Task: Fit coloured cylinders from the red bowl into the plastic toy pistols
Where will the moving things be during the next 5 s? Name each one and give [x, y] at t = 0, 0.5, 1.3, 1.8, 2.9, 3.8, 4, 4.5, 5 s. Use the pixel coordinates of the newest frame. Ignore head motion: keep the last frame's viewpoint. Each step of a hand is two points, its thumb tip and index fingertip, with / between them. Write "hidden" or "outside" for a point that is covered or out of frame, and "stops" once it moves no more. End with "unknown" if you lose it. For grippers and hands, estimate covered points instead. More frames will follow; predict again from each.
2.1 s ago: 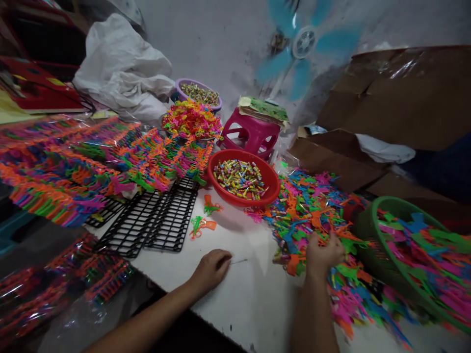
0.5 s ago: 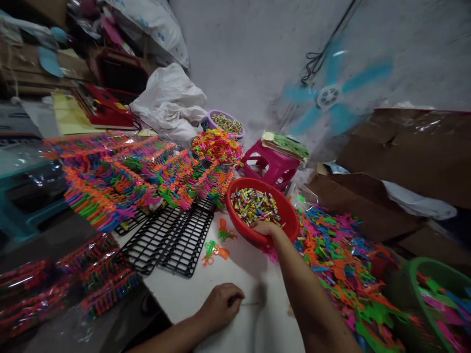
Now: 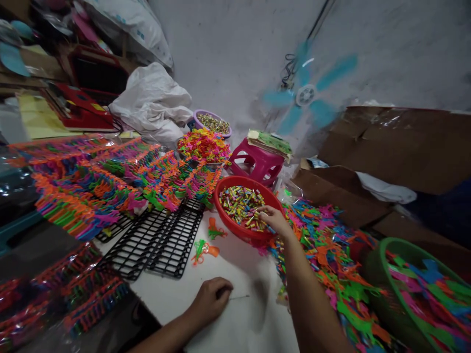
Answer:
pink toy pistol: [263, 251] [263, 251] [263, 251] [263, 251] [236, 277] [270, 263] [276, 271] stops
orange and green toy pistol: [205, 251] [205, 251] [205, 251] [205, 251] [205, 251] [205, 251] [205, 251] [215, 261] [236, 275]
handful of coloured cylinders: [260, 214] [238, 281] [226, 274] [219, 274] [208, 276] [214, 278] [216, 282] [204, 272] [213, 279]
left hand: [228, 290]/[235, 291] [233, 296]/[233, 271] [229, 273]/[229, 273] [225, 282]/[229, 279] [222, 277]/[219, 266] [223, 279]/[223, 279] [226, 284]/[227, 284] [214, 275]/[216, 270] [224, 283]/[225, 278]
right hand: [258, 216]/[255, 213] [243, 268]/[246, 266] [231, 276]/[231, 267] [235, 280]/[231, 268] [241, 272]/[244, 274] [281, 271]/[274, 272] [270, 263]/[273, 258] [220, 264]/[219, 264] [239, 276]/[236, 286]

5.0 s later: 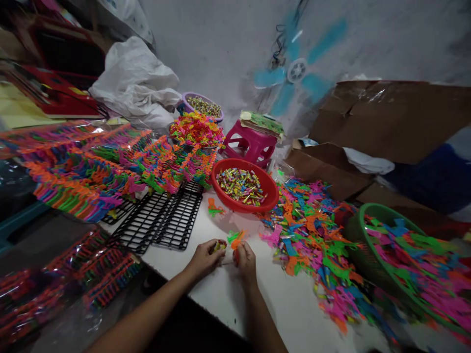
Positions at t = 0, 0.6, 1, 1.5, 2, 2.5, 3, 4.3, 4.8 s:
orange and green toy pistol: [236, 241] [235, 233] [281, 236] [294, 258] [294, 258] [294, 258] [294, 258] hidden hidden
orange and green toy pistol: [214, 208] [214, 208] [214, 208] [216, 218] [229, 241] [244, 255] [238, 248] [280, 193] hidden
handful of coloured cylinders: [216, 247] [218, 246] [214, 242] [211, 240] [214, 245] [220, 262] [219, 257] [219, 259] hidden
left hand: [226, 249]/[227, 246] [226, 246]/[228, 247] [221, 239]/[223, 237] [216, 236]/[217, 232] [226, 240]/[225, 239] [230, 246]/[234, 255] [228, 247]/[230, 255] [222, 258]/[230, 249] [223, 246]/[227, 250]
right hand: [239, 243]/[237, 251] [234, 241]/[229, 247] [277, 231]/[273, 232] [217, 226]/[217, 220] [241, 251]/[238, 242] [240, 254]/[237, 251] [235, 247]/[232, 250] [278, 196]/[276, 195] [242, 205]/[240, 207]

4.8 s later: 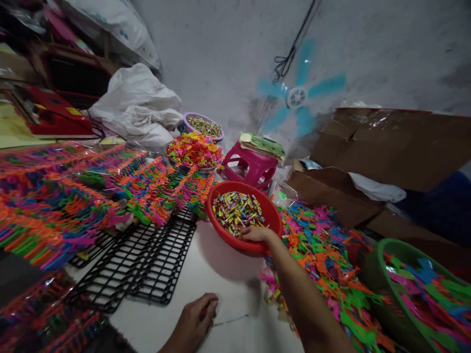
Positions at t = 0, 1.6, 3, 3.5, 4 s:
handful of coloured cylinders: hidden [264, 217] [220, 306] [216, 314] [228, 303]
left hand: [216, 302]/[221, 306] [215, 296]/[217, 304] [216, 285]/[213, 284] [218, 291]/[219, 291] [216, 284]/[217, 279]
right hand: [240, 238]/[239, 240] [256, 220]/[257, 217] [230, 302]/[224, 286] [217, 302]/[212, 296] [253, 277]/[241, 279]

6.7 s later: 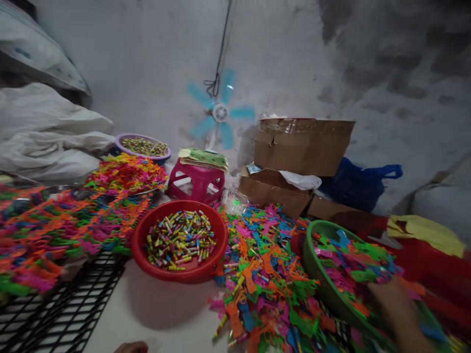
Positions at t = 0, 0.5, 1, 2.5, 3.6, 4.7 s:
heap of toy pistols with cylinders: [263, 275] [263, 275] [259, 272] [239, 288] stops

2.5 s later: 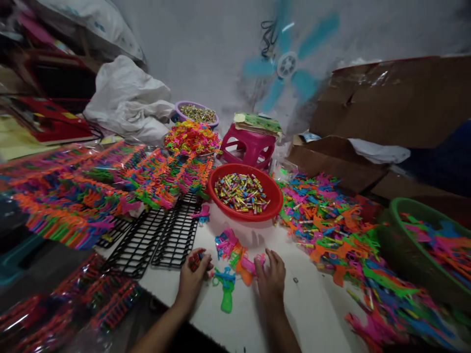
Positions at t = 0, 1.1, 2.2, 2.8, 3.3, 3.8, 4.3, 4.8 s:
handful of coloured cylinders: [197, 259] [214, 269] [216, 271] [219, 275] [203, 262] [210, 269] [219, 277] [220, 280]
pink toy pistol: [252, 265] [241, 266] [261, 257] [247, 262] [295, 246] [292, 245] stops
left hand: [209, 255]/[205, 251] [233, 267]/[225, 269] [234, 276]/[230, 271] [238, 277]/[233, 283] [221, 264]/[217, 263] unknown
right hand: [257, 261]/[264, 249] [246, 268]/[243, 258] [251, 260]/[248, 265] [243, 262]/[239, 265] [296, 249]/[296, 254] [240, 257]/[241, 266] [238, 267]/[236, 279] [240, 267]/[240, 283]

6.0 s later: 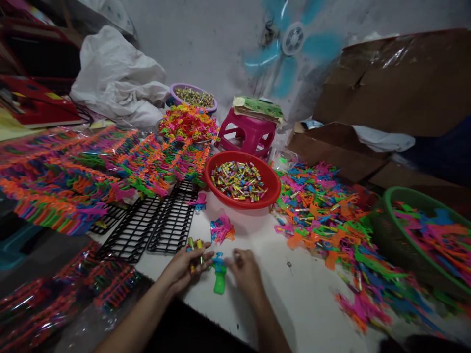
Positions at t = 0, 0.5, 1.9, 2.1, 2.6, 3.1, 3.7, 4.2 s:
handful of coloured cylinders: [195, 251] [208, 255] [220, 269] [204, 253] [200, 254] [217, 255] [219, 264] [209, 256]
green and blue toy pistol: [219, 273] [219, 255] [239, 247] [307, 241] hidden hidden hidden hidden
pink and orange toy pistol: [224, 229] [224, 229] [224, 229] [224, 229] [233, 231] [236, 241] [237, 247] [284, 221]
left hand: [204, 248]/[202, 242] [220, 252]/[220, 254] [232, 266]/[234, 271] [215, 251]/[217, 249] [208, 249]/[210, 246] [226, 253]/[229, 248] [231, 265]/[237, 266] [214, 260]/[210, 237]
right hand: [238, 258]/[240, 253] [221, 267]/[224, 251] [247, 248]/[258, 237] [282, 233]/[290, 230] [237, 240]/[233, 232] [238, 242]/[237, 244] [234, 249]/[231, 253] unknown

